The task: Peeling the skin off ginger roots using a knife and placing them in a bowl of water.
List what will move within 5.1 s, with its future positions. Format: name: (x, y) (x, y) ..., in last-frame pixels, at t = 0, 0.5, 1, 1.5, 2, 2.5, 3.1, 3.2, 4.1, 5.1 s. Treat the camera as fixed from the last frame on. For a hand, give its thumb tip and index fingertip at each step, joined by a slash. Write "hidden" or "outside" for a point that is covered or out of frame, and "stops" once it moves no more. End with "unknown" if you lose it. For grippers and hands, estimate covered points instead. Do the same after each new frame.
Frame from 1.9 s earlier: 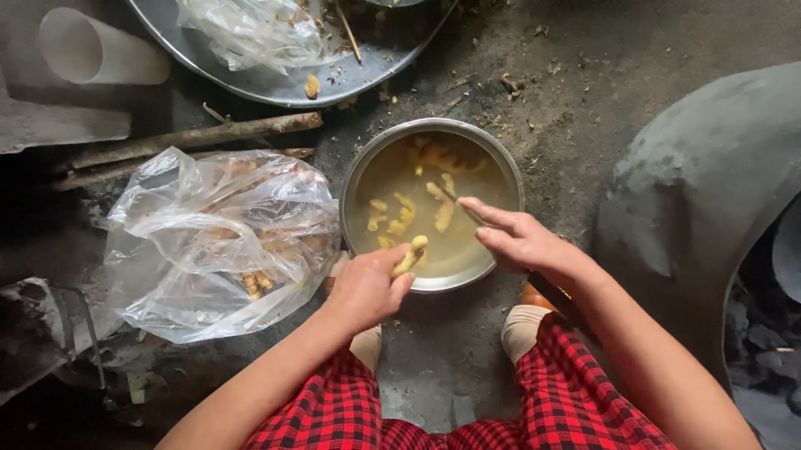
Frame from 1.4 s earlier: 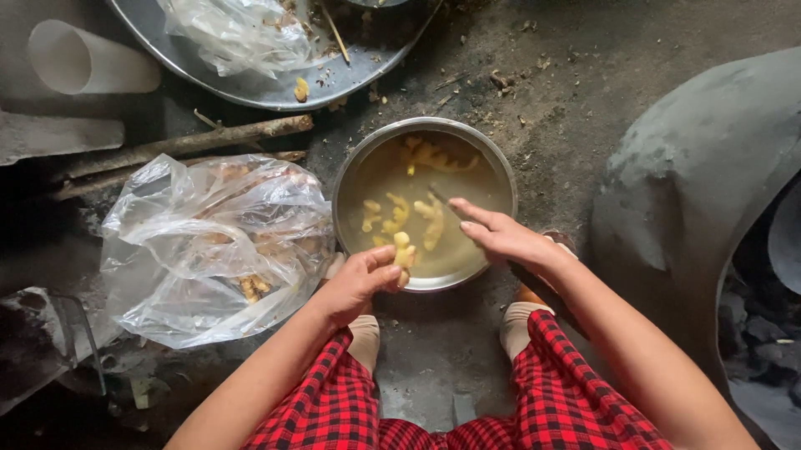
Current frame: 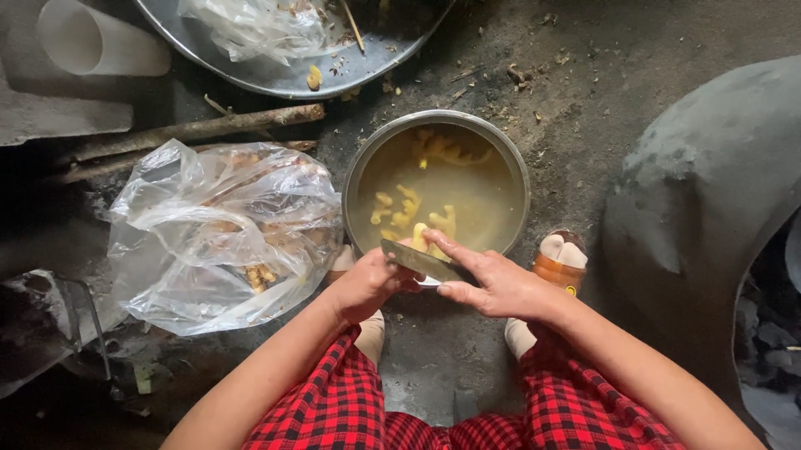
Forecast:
knife with dark handle: (469, 280) (501, 257) (496, 285) (489, 287) (477, 279) (510, 241) (493, 284) (472, 279) (538, 266) (502, 278)
small knobby ginger piece: (418, 241) (416, 245) (423, 277) (418, 233) (421, 231) (409, 240) (420, 246) (423, 243) (392, 193) (423, 219)
left hand: (416, 268)/(430, 250) (413, 263)/(433, 251) (418, 280)/(432, 278) (426, 253)/(423, 245) (415, 249)/(412, 249) (407, 261)/(410, 237) (418, 256)/(416, 222) (428, 263)/(425, 224) (391, 199)/(387, 169) (421, 236)/(431, 222)
right hand: (437, 292)/(422, 230) (470, 250)/(451, 204) (454, 261)/(431, 226) (463, 255)/(441, 211) (449, 253)/(431, 218) (478, 217)/(471, 174) (453, 266)/(440, 198) (444, 276)/(431, 216) (484, 218)/(469, 196) (460, 246)/(453, 210)

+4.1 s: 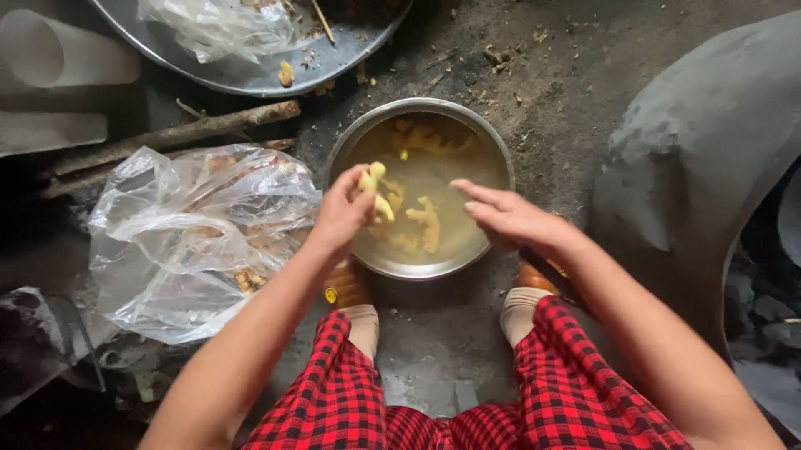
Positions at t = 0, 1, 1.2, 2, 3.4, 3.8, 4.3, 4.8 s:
knife with dark handle: (526, 254) (490, 268) (470, 266) (503, 236) (519, 242) (466, 261) (457, 260) (470, 280)
small knobby ginger piece: (374, 189) (408, 213) (412, 213) (408, 246) (402, 226) (400, 247) (392, 258) (394, 246)
left hand: (373, 195)/(368, 164) (406, 230)/(417, 215) (411, 243)/(418, 228) (412, 267)/(424, 249) (398, 234)/(410, 216) (402, 242)/(413, 232) (405, 244)/(411, 238) (393, 236)/(406, 229)
right hand: (469, 209)/(453, 187) (444, 239)/(437, 202) (440, 243)/(426, 212) (482, 212)/(457, 191) (492, 206)/(475, 166) (439, 264)/(423, 210) (430, 270)/(416, 213) (467, 272)/(435, 223)

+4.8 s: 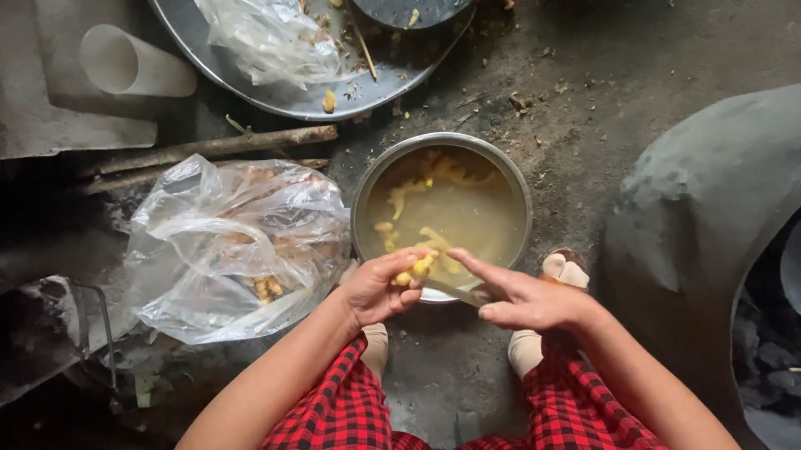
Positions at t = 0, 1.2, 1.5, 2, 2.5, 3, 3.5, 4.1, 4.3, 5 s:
knife with dark handle: (491, 304) (526, 307) (516, 309) (520, 290) (523, 286) (513, 303) (510, 278) (499, 279) (487, 289) (506, 272)
small knobby ginger piece: (416, 267) (416, 270) (438, 265) (430, 286) (434, 288) (434, 261) (420, 245) (401, 244) (412, 236) (440, 245)
left hand: (416, 257)/(428, 252) (416, 251)/(427, 268) (430, 277)/(445, 269) (432, 295)/(440, 294) (435, 295)/(441, 289) (437, 278)/(442, 268) (424, 262)/(407, 214) (403, 250)/(402, 224) (414, 243)/(406, 217) (446, 262)/(444, 248)
right hand: (488, 296)/(460, 248) (492, 289)/(464, 229) (462, 283)/(440, 245) (481, 248)/(474, 268) (488, 239)/(473, 238) (478, 269)/(450, 250) (495, 256)/(472, 225) (464, 242)/(456, 220) (471, 269)/(445, 234) (488, 250)/(462, 211)

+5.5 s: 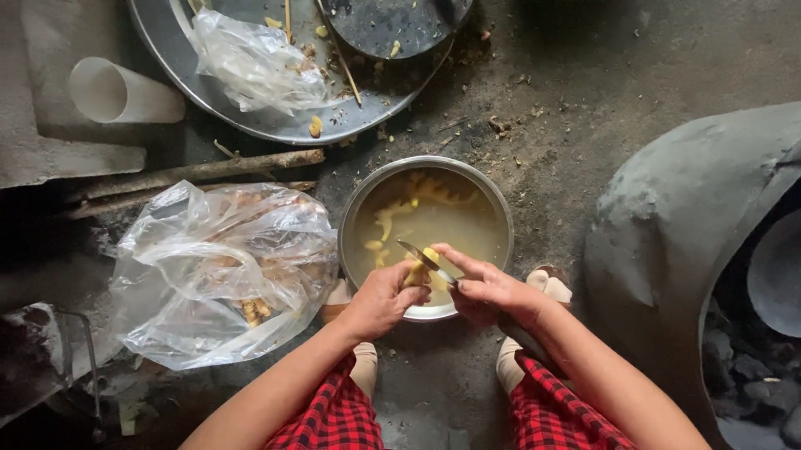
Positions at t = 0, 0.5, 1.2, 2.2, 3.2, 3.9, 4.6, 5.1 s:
knife with dark handle: (476, 300) (479, 309) (496, 312) (500, 308) (461, 309) (489, 290) (488, 292) (462, 299)
small knobby ginger piece: (422, 267) (426, 272) (434, 278) (414, 276) (429, 266) (390, 230) (384, 242) (424, 260)
left hand: (431, 292)/(430, 291) (430, 295)/(420, 291) (409, 285)/(421, 303) (402, 266)/(414, 284) (409, 286)/(429, 291) (382, 245)/(383, 224) (381, 252)/(377, 247) (418, 285)/(426, 286)
right hand: (458, 275)/(436, 239) (452, 287)/(431, 249) (460, 269)/(435, 255) (475, 286)/(456, 268) (437, 313)/(430, 246) (455, 258)/(456, 227) (457, 265)/(452, 240) (434, 304)/(428, 252)

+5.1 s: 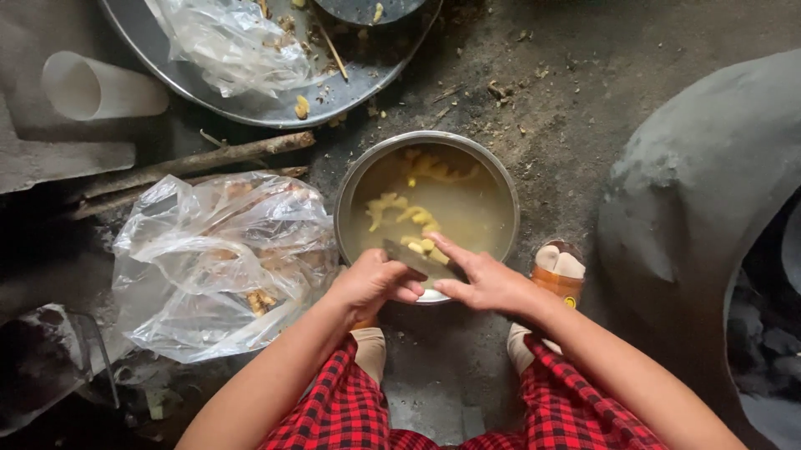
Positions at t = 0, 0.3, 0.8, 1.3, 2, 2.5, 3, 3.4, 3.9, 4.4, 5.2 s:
knife with dark handle: (466, 283) (477, 278) (525, 244) (517, 310) (516, 401) (438, 400) (497, 333) (513, 307) (496, 348) (503, 342) (508, 297)
small knobby ginger piece: (416, 249) (416, 217) (487, 238) stops
long branched ginger root: (443, 170) (443, 170) (443, 170) (413, 215) (409, 384) (409, 345) (416, 272) (410, 285) (439, 300) (450, 290) (428, 298)
left hand: (419, 270)/(428, 269) (411, 265)/(414, 245) (404, 202)/(414, 189) (413, 233)/(412, 219) (423, 412)/(432, 389) (427, 371)/(434, 352) (422, 308)/(412, 274) (400, 298)/(404, 267) (401, 299)/(424, 278) (428, 314)/(429, 260) (421, 313)/(414, 281)
right hand: (436, 289)/(428, 234) (443, 276)/(430, 229) (509, 212)/(504, 183) (486, 263)/(482, 220) (472, 364)/(454, 328) (427, 397)/(404, 362) (450, 290)/(434, 244) (481, 274)/(461, 275) (491, 346)/(453, 291) (474, 333)/(468, 261) (477, 296)/(474, 233)

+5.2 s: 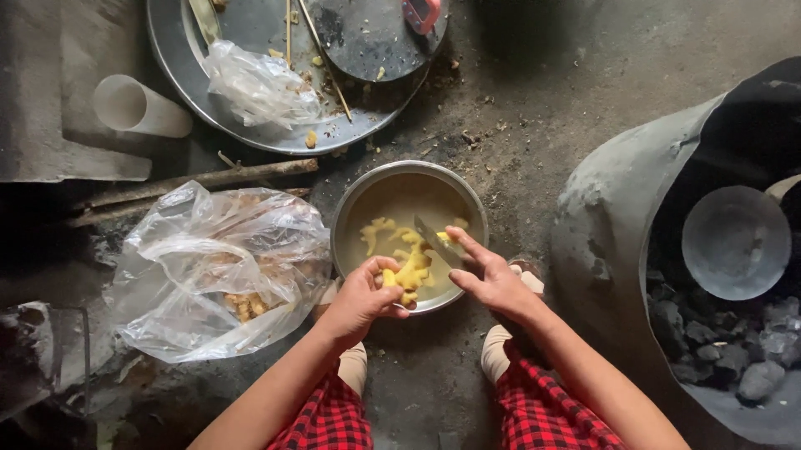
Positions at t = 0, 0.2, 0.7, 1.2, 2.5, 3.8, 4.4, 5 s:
knife with dark handle: (473, 278) (495, 299) (466, 305) (472, 324) (476, 328) (445, 302) (488, 296) (470, 319)
long branched ginger root: (412, 267) (413, 270) (412, 258) (406, 254) (413, 272) (420, 263) (401, 255) (409, 257)
left hand: (404, 290)/(399, 267) (406, 293)/(400, 268) (407, 301)/(397, 274) (414, 288)/(417, 265) (409, 301)/(410, 276) (407, 300)/(403, 275) (402, 283)/(384, 262) (404, 281)/(388, 273)
right hand: (449, 276)/(447, 229) (463, 270)/(453, 231) (440, 283)/(427, 247) (442, 308)/(421, 265) (436, 306)/(420, 276) (420, 312)/(413, 263) (473, 288)/(448, 253) (443, 304)/(420, 269)

